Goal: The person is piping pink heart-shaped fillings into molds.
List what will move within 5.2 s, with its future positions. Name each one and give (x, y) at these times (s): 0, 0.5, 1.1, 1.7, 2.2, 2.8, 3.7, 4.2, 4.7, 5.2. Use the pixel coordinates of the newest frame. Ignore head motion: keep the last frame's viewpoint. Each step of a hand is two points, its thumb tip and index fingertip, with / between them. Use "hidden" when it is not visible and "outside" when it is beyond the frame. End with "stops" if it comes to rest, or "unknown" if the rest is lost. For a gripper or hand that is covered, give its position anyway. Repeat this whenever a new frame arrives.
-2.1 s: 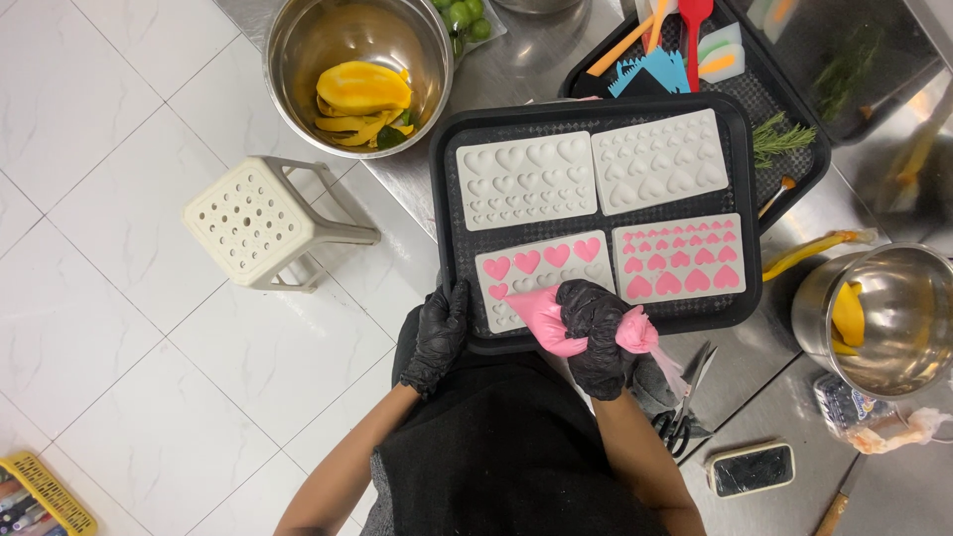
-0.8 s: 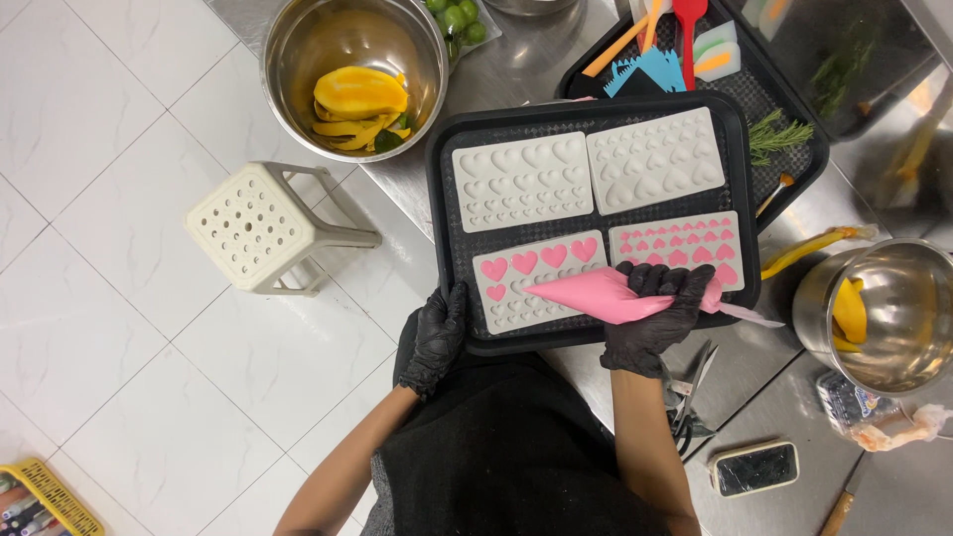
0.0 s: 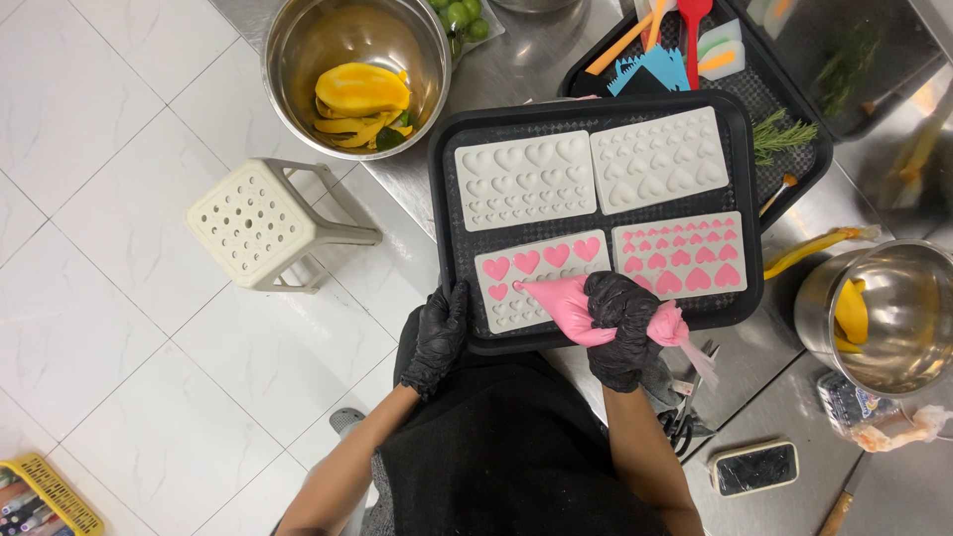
pink piping bag: (575, 308) (572, 311) (575, 315) (574, 307) (577, 309) (583, 310) (617, 300) (597, 307) stops
right hand: (632, 305)/(610, 318) (631, 307)/(607, 322) (632, 315)/(613, 325) (627, 305)/(609, 320) (628, 306)/(612, 321) (654, 303)/(626, 318) (711, 288)/(676, 307) (661, 303)/(638, 310) (654, 306)/(633, 312) (652, 310)/(632, 315)

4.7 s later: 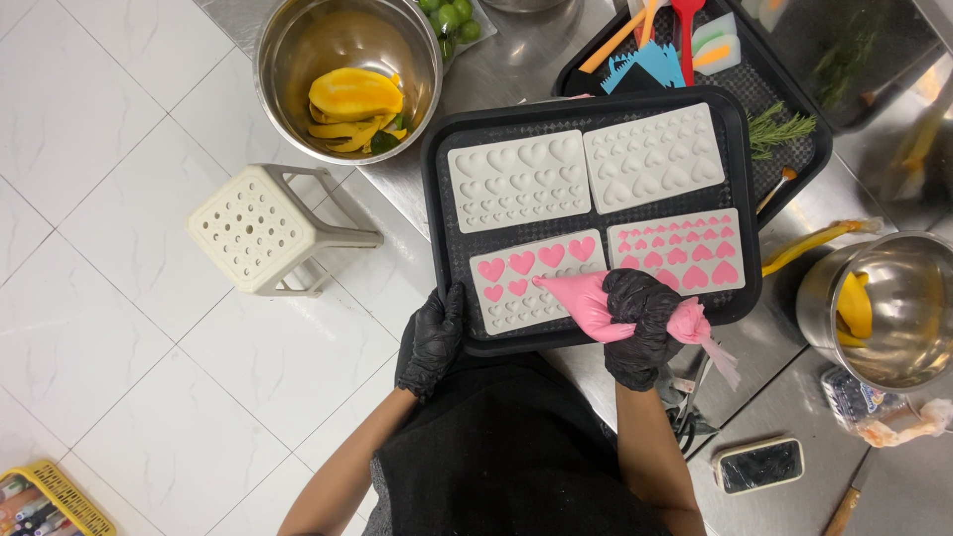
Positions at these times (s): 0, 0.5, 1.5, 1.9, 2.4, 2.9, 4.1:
pink piping bag: (593, 302) (592, 307) (596, 302) (598, 307) (621, 298) (661, 290) (613, 297)
right hand: (653, 301)/(631, 308) (651, 305)/(631, 310) (655, 302)/(635, 305) (659, 308)/(638, 314) (719, 293)/(686, 293) (768, 274)/(731, 295) (679, 294)/(661, 301)

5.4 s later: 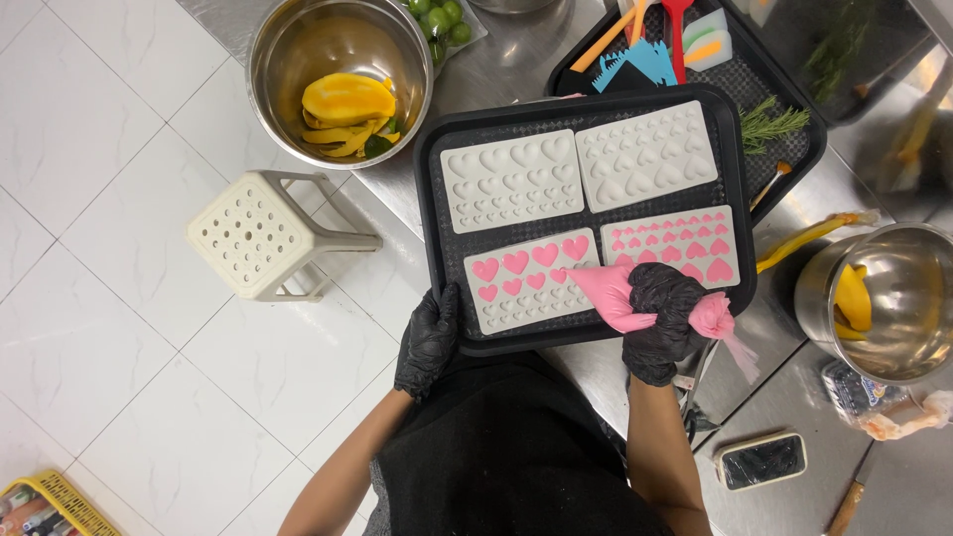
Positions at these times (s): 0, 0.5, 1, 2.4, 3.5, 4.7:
pink piping bag: (615, 295) (616, 299) (631, 303) (639, 293) (641, 298) (642, 304)
right hand: (672, 296)/(659, 299) (672, 301)/(665, 301) (727, 297)/(690, 305) (719, 287)/(695, 293) (713, 293)/(695, 307) (717, 296)/(704, 293)

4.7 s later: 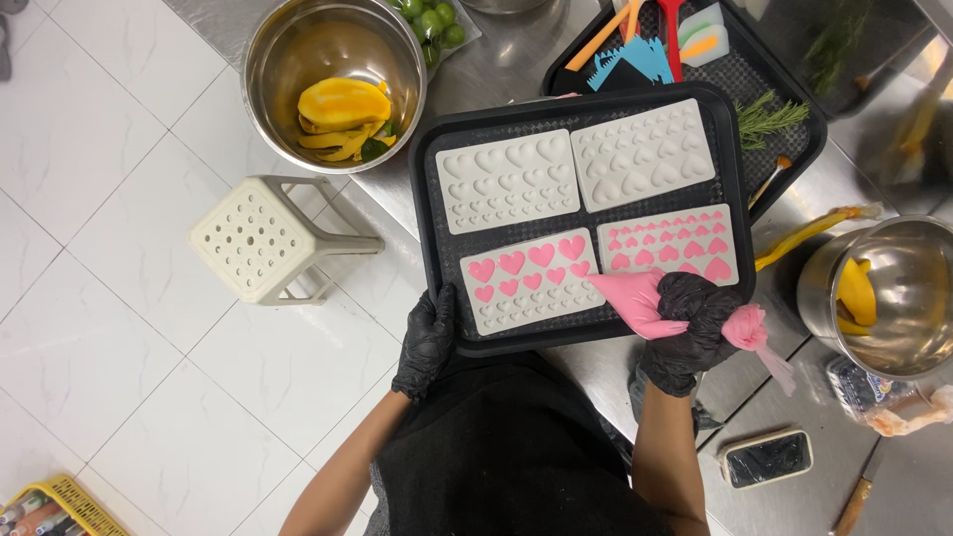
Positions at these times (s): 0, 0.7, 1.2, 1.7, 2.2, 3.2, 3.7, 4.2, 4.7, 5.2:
pink piping bag: (642, 302) (686, 294) (656, 302) (633, 308) (629, 316) (629, 316) (651, 307) (669, 306) (655, 308) (655, 314)
right hand: (717, 292)/(704, 290) (782, 289)/(746, 287) (773, 295)/(755, 288) (740, 307)/(699, 314) (683, 299)/(684, 309) (718, 316)/(712, 333) (764, 317)/(728, 288) (779, 301)/(742, 322) (783, 328)/(720, 327) (771, 322)/(720, 335)

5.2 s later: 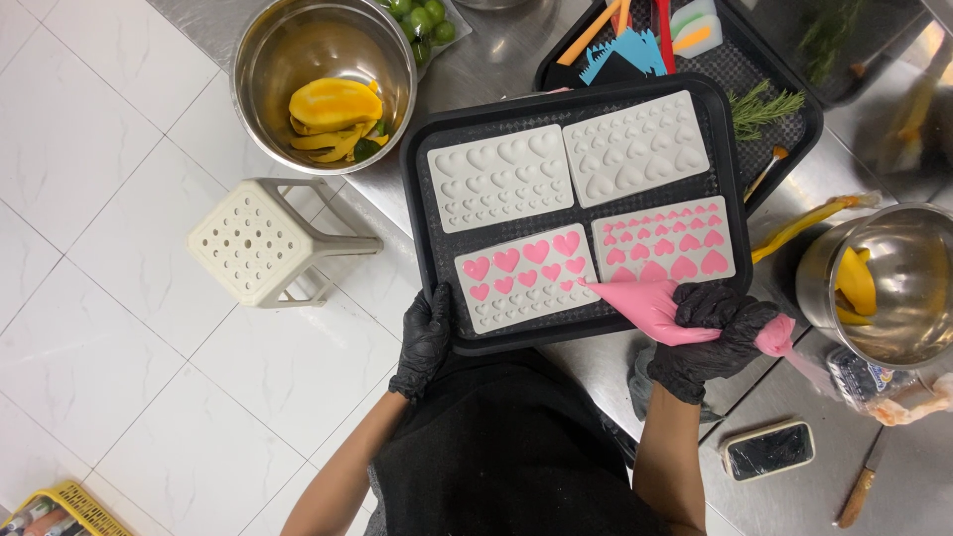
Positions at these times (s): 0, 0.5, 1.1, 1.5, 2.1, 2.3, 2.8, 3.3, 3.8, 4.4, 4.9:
right hand: (770, 315)/(720, 330) (762, 320)/(721, 325) (762, 306)/(724, 325) (772, 306)/(732, 326) (772, 312)/(722, 333) (770, 311)/(724, 331) (779, 318)/(730, 332) (765, 315)/(720, 337) (742, 315)/(705, 333) (741, 322)/(701, 337) (744, 321)/(697, 343)

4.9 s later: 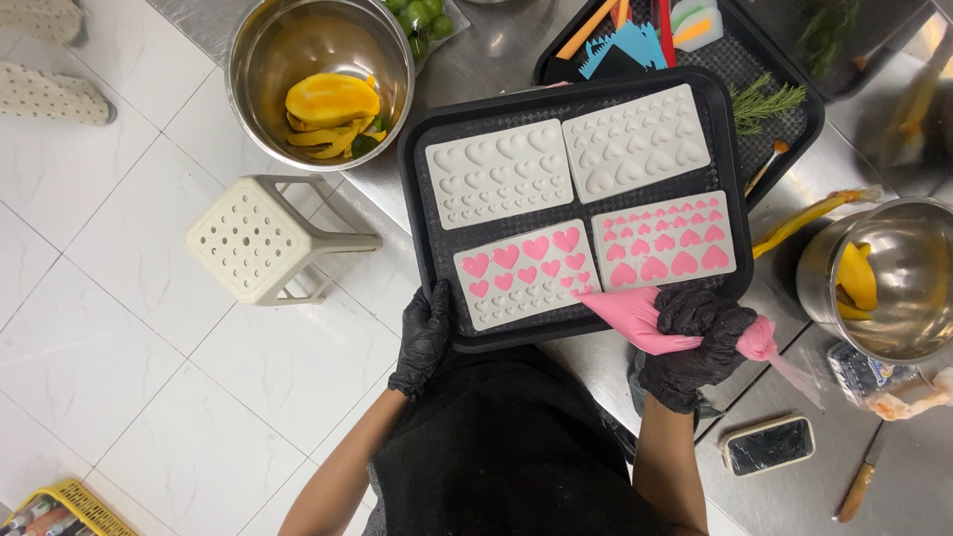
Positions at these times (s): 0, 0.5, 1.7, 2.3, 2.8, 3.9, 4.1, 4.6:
pink piping bag: (640, 317) (625, 316) (625, 319) (608, 315) (610, 317) (594, 319) stops
right hand: (744, 319)/(697, 341) (725, 314)/(689, 333) (707, 313)/(684, 330) (694, 289)/(687, 303) (679, 283)/(681, 306) (662, 309)/(651, 317) (665, 317)/(647, 324) (670, 318)/(643, 327)

